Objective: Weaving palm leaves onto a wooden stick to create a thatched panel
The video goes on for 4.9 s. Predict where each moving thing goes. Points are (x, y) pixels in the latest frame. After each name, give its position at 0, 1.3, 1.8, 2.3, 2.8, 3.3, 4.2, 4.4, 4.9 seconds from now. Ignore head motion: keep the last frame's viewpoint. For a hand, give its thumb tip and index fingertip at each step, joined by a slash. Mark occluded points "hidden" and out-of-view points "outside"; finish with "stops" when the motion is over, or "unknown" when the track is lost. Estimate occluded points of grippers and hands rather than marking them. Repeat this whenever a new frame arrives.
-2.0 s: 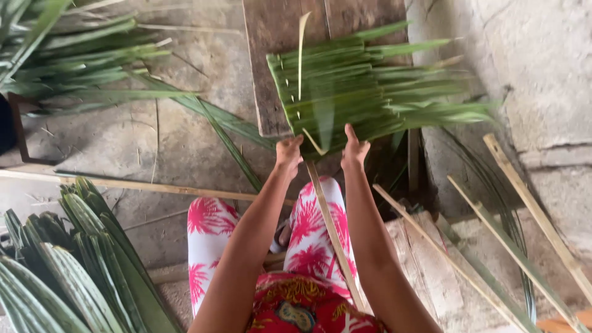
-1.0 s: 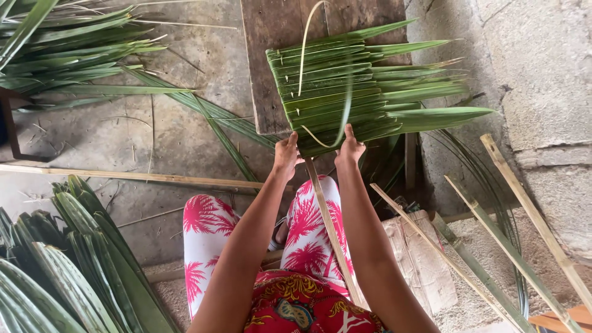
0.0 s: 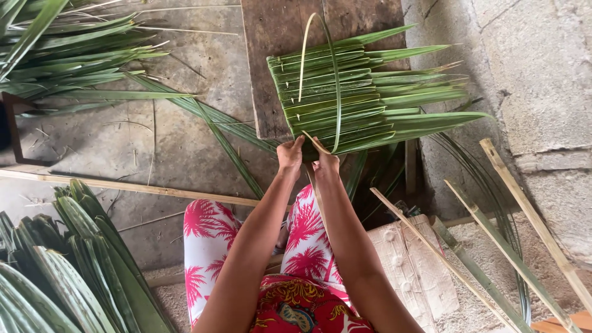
thin pale stitching strip: (331, 42) (322, 66) (318, 97) (369, 124) (364, 146) (381, 145) (366, 103) (368, 106) (362, 116)
left hand: (302, 138)/(302, 150) (299, 117)/(297, 121) (301, 124)/(297, 127) (303, 131)/(301, 132) (304, 127)/(301, 129) (301, 151)/(298, 156) (297, 146)/(300, 147) (300, 144)/(304, 144) (302, 146)/(303, 151)
right hand: (312, 137)/(316, 147) (306, 132)/(320, 148) (306, 131)/(320, 145) (305, 130)/(315, 144) (313, 130)/(317, 139) (317, 121)/(319, 132) (312, 125)/(318, 136) stops

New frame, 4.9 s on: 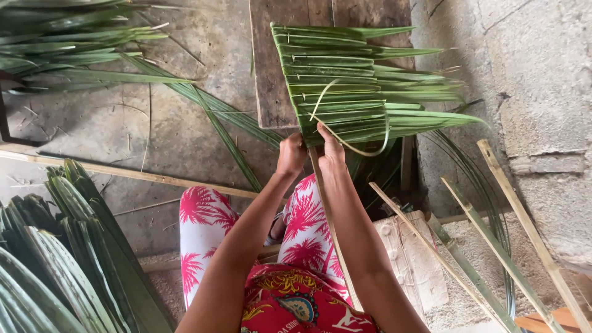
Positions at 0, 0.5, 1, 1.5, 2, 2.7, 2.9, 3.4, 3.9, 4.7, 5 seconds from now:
thin pale stitching strip: (386, 116) (336, 112) (291, 42) (299, 77) (335, 78) (344, 96) (323, 84) (343, 152) (346, 158) (339, 160) (317, 60)
left hand: (305, 141)/(306, 146) (301, 132)/(303, 134) (261, 4)/(265, 13) (308, 102)/(309, 98) (311, 111)/(313, 112) (323, 152)/(330, 145) (317, 143)/(320, 140) (330, 213)/(335, 213) (336, 221)/(340, 223) (335, 227)/(339, 229) (310, 225)/(311, 205)
right hand: (313, 117)/(318, 128) (309, 127)/(317, 139) (310, 125)/(321, 138) (307, 122)/(318, 138) (307, 124)/(319, 139) (317, 140)/(324, 142) (313, 138)/(326, 132) (304, 127)/(314, 139) (301, 116)/(310, 129) (311, 113)/(318, 126) (316, 115)/(321, 129)

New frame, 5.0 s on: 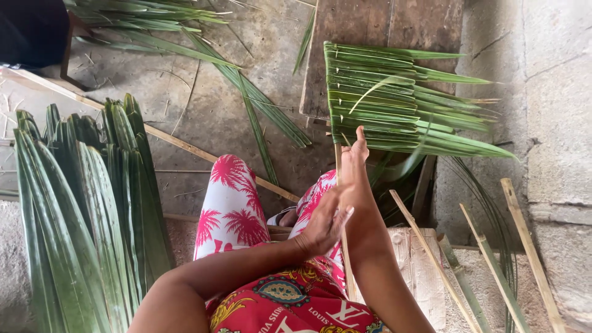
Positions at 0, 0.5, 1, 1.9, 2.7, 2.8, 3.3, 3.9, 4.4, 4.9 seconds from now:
palm leaf panel on a wooden stick: (388, 100) (378, 107) (372, 105) (374, 100) stops
long green palm leaf: hidden hidden hidden (19, 282) outside outside (3, 279) stops
long green palm leaf: hidden hidden hidden hidden hidden hidden (35, 280) (20, 272) (88, 257) (190, 271)
left hand: (349, 205)/(352, 189) (262, 200)/(270, 192) (243, 198)/(247, 189) (40, 239)/(38, 245) (5, 232)/(10, 227) (34, 221)/(42, 218) (50, 237)/(45, 231) outside/(7, 239) (97, 212)/(111, 205) (182, 211)/(185, 206)
right hand: (360, 122)/(359, 137) (370, 140)/(343, 147) (374, 137)/(348, 141) (372, 182)/(371, 180) (351, 183)/(349, 177) (331, 183)/(328, 178) (293, 192)/(290, 187) (291, 191)/(288, 186) (254, 209)/(251, 202) (226, 209)/(225, 206)

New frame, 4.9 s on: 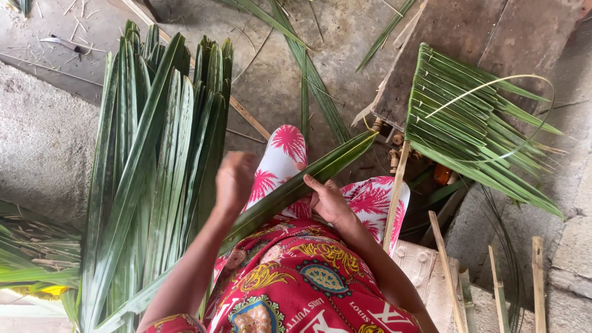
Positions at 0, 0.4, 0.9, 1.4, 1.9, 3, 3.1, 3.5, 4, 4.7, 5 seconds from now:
long green palm leaf: (254, 217) (259, 207) (258, 197) (262, 176) (268, 194) (266, 205) (266, 205) (265, 204) (263, 203) (333, 132) (328, 131)
long pale green palm leaf: (173, 176) (172, 175) (170, 176) (162, 98) (259, 165) (267, 185) (267, 185) (264, 187) (263, 185) (349, 124) (349, 127)
left hand: (251, 162)/(254, 158) (187, 157)/(178, 154) (180, 153)/(179, 156) (153, 26)/(165, 26) (326, 127)/(323, 130) (326, 144)/(329, 145) (326, 145)/(328, 146) (327, 149)/(327, 150) (332, 152)/(332, 153) (395, 165)/(408, 147) (390, 162)/(404, 146)
right hand: (300, 172)/(296, 170) (306, 176)/(304, 158) (319, 163)/(317, 145) (348, 147)/(349, 129) (325, 166)/(324, 158) (312, 166)/(315, 171) (313, 165)/(315, 170) (319, 165)/(317, 167) (324, 165)/(323, 166) (425, 157)/(420, 162) (415, 155)/(411, 162)

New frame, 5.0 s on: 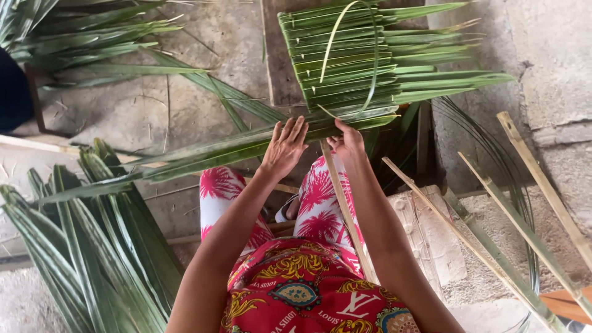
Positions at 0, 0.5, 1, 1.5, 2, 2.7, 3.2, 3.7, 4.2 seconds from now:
long green palm leaf: (236, 155) (245, 156) (248, 155) (249, 154) (246, 156) (328, 136) (372, 131) (378, 117) (395, 138)
long pale green palm leaf: (250, 141) (256, 142) (259, 142) (260, 141) (257, 145) (334, 128) (369, 121) (377, 108) (387, 126)
left hand: (308, 146)/(308, 125) (314, 144)/(315, 123) (321, 142)/(320, 119) (318, 136)/(316, 119) (311, 130)/(304, 138) (318, 122)/(315, 128) (318, 123)/(313, 128) (319, 120)/(314, 126) (317, 120)/(314, 122)
right hand: (335, 118)/(338, 124) (335, 120)/(338, 127) (340, 117)/(341, 124) (332, 122)/(335, 128) (329, 123)/(336, 131) (327, 122)/(334, 131) (365, 119)/(351, 138) (365, 107)/(368, 114) (365, 121)/(369, 130)

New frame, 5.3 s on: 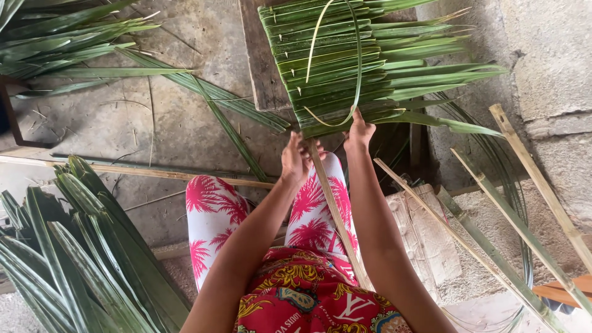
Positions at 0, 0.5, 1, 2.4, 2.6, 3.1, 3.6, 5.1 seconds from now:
thin pale stitching strip: (352, 13) (352, 13) (352, 13) (352, 13) (352, 13) (357, 4) (369, 32) (381, 121)
left hand: (292, 132)/(305, 134) (304, 115)/(305, 128) (301, 118)/(299, 129) (304, 112)/(303, 123) (292, 92)/(289, 89) (309, 78)/(306, 76) (305, 92)/(301, 96) (314, 110)/(309, 111)
right hand: (353, 109)/(354, 115) (350, 111)/(354, 114) (348, 109)/(350, 115) (312, 108)/(318, 116) (310, 104)/(322, 117) (311, 112)/(322, 122) (313, 114)/(324, 126) (311, 109)/(322, 124)

